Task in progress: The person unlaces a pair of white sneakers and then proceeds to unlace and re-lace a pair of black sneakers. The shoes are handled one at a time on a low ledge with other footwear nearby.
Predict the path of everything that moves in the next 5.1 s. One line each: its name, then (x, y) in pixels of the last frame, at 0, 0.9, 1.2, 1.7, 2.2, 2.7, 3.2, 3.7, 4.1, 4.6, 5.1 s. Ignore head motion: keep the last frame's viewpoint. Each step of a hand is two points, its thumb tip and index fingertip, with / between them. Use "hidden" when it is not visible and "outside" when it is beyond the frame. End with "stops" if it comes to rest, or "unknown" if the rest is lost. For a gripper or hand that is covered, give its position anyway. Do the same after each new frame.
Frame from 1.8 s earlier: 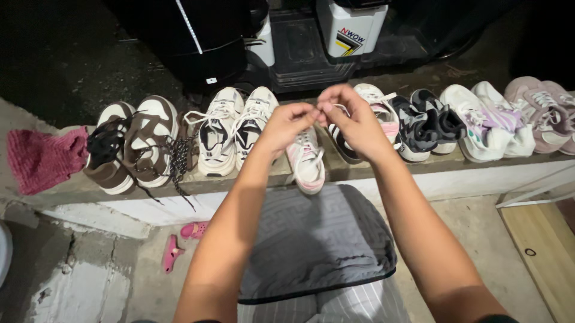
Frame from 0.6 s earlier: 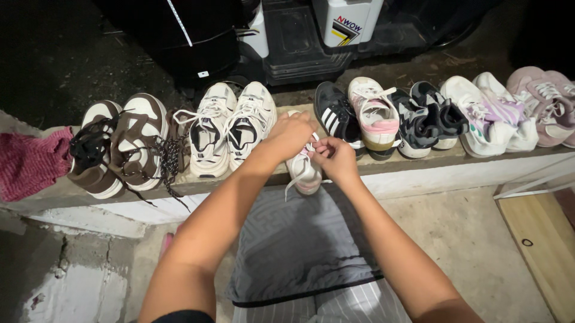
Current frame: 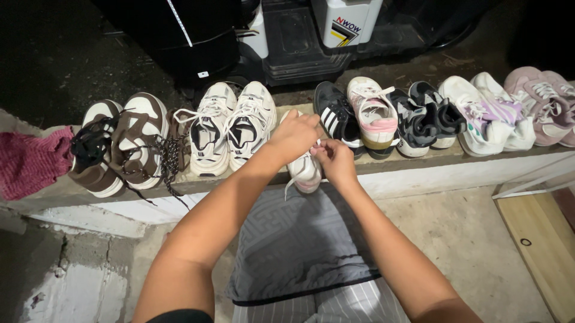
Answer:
white sneaker with pink stripes: (304, 161) (302, 150) (300, 150) (298, 151) (301, 153) (295, 153) (302, 161) stops
left hand: (309, 146)/(308, 139) (310, 154)/(305, 151) (302, 163)/(300, 163) (312, 166)/(299, 162) (293, 156)/(288, 152) (315, 147)/(310, 148) (307, 125)/(302, 138) (298, 155)/(295, 152) (295, 135)/(298, 135) (301, 137)/(303, 144) (300, 136)/(298, 138)
right hand: (313, 151)/(318, 146) (313, 151)/(318, 146) (315, 150)/(317, 145) (312, 149)/(315, 145) (314, 150)/(318, 145) (310, 156)/(313, 149) (309, 148)/(308, 140) (308, 155)/(299, 144) (309, 157)/(307, 134) (311, 139)/(319, 122) (313, 144)/(306, 134)

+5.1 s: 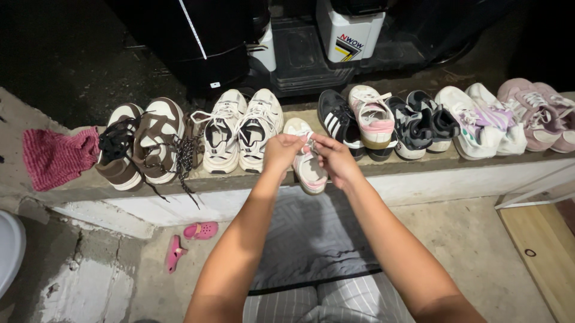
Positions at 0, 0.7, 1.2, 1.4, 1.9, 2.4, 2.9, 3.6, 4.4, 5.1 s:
left hand: (305, 137)/(302, 140) (275, 155)/(276, 155) (288, 153)/(286, 155) (297, 146)/(293, 149) (284, 146)/(289, 159) (292, 138)/(295, 138) (298, 143)/(295, 138) (299, 140)/(295, 139) (306, 148)/(302, 145) (292, 148)/(290, 147)
right hand: (316, 145)/(310, 136) (338, 134)/(332, 139) (313, 150)/(313, 139) (313, 146)/(316, 144) (323, 137)/(328, 143) (311, 138)/(307, 139) (305, 144)/(303, 141) (303, 147)/(306, 143) (308, 141)/(307, 141) (315, 143)/(313, 145)

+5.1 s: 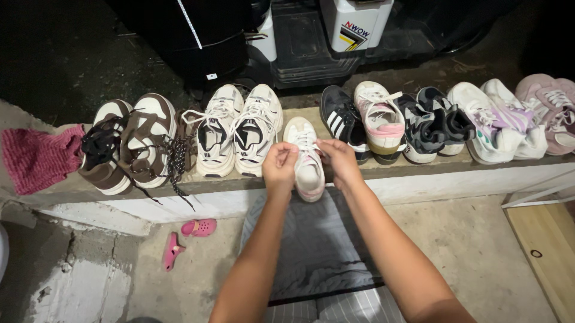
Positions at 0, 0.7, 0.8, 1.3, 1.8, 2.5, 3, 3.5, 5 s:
white sneaker with pink stripes: (305, 160) (304, 156) (304, 157) (314, 133) (357, 86) (490, 78) (503, 100) (509, 99) (481, 102)
white sneaker with pink stripes: (380, 116) (380, 116) (382, 116) (384, 113) (418, 82) (557, 83) (555, 100) (542, 109) (516, 81)
black sneaker with white stripes: (342, 121) (342, 121) (342, 121) (342, 121) (342, 121) (342, 121) (342, 121) (342, 121) (363, 110)
black sneaker with white stripes: (386, 157) (386, 157) (386, 157) (386, 157) (386, 157) (386, 157) (386, 157) (386, 157) (394, 108)
left hand: (295, 149)/(293, 147) (304, 181)/(288, 178) (306, 181)/(290, 177) (315, 169)/(301, 156) (353, 133)/(337, 108) (475, 124)/(459, 101) (514, 118)/(488, 112) (532, 116)/(493, 110) (377, 157)/(380, 134)
right hand: (320, 142)/(317, 144) (383, 147)/(380, 159) (396, 136)/(401, 147) (401, 134)/(398, 140) (418, 141)/(421, 116) (540, 145)/(553, 127) outside/(574, 125) outside/(558, 132) (395, 151)/(400, 131)

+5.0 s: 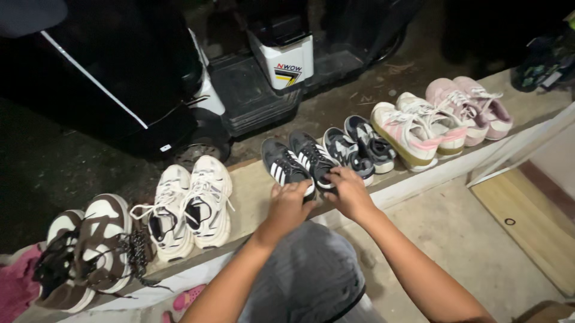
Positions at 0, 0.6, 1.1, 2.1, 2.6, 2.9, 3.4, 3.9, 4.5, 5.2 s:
black sneaker with white stripes: (286, 168) (256, 179) (232, 181) (253, 184) stops
black sneaker with white stripes: (314, 159) (285, 172) (261, 172) (283, 176) stops
black shoelace: (56, 261) (56, 261) (56, 261) (14, 263) (38, 250) (28, 230) (114, 161) (175, 164) (217, 155) (225, 103)
black shoelace: hidden hidden hidden hidden hidden hidden (36, 218) (111, 199) (139, 220) (57, 249)
left hand: (313, 205)/(309, 184) (265, 213)/(272, 196) (242, 223)/(238, 207) (41, 271)/(35, 259) (34, 262)/(25, 250) (15, 229)/(9, 218) (95, 159)/(96, 146) (112, 163)/(123, 159) (160, 193)/(166, 175) (189, 101)/(207, 110)
right hand: (328, 196)/(327, 177) (283, 207)/(284, 202) (248, 221)/(240, 206) (104, 276)/(72, 260) (76, 277)/(45, 260) (66, 250)/(48, 228) (123, 161)/(121, 163) (207, 158)/(207, 163) (214, 132)/(218, 148) (255, 84)/(263, 107)

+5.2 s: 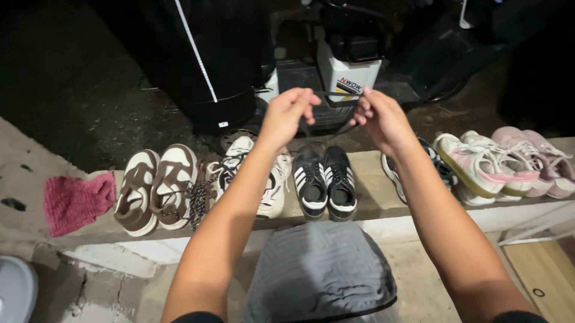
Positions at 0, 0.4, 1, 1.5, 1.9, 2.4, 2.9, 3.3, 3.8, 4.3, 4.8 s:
black shoelace: (332, 100) (348, 119) (344, 69) (352, 73) (360, 81) (340, 98) (363, 100) (342, 134) (302, 140) (322, 149) (316, 152)
left hand: (307, 92)/(316, 103) (286, 109)/(295, 118) (317, 119)/(322, 131) (327, 124)/(330, 136) (317, 127)/(324, 140) (267, 144)/(262, 155) (281, 159)/(274, 158) (282, 148)/(282, 150) (261, 135)/(265, 139) (287, 142)/(293, 145) (306, 138)/(306, 133)
right hand: (368, 89)/(369, 109) (392, 66)/(387, 80) (389, 10)/(376, 24) (386, 4)/(386, 20) (389, 16)/(399, 9) (391, 9)/(398, 4) unknown

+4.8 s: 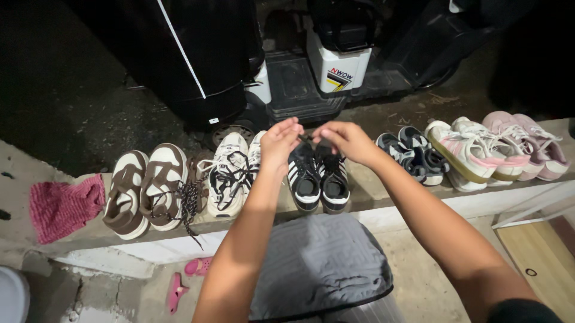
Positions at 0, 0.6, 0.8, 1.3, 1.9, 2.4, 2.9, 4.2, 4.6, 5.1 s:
black shoelace: (307, 141) (317, 150) (315, 148) (336, 135) (340, 126) (333, 118) (339, 118) (314, 124) (336, 136) (333, 134)
left hand: (297, 127)/(297, 122) (302, 123)/(311, 124) (298, 116)/(307, 117) (335, 142)/(340, 150) (327, 160)/(332, 164) (324, 89)/(328, 89) (329, 76)/(332, 79) (327, 74)/(329, 72) (339, 128)/(340, 122) (339, 118)/(331, 117)
right hand: (321, 137)/(318, 134) (336, 167)/(331, 157) (346, 172)/(335, 171) (343, 118)/(327, 119) (349, 92)/(339, 93) (332, 99)/(326, 102) (335, 92)/(329, 97) (339, 126)/(331, 116) (342, 121)/(337, 132) (346, 129)/(342, 127)

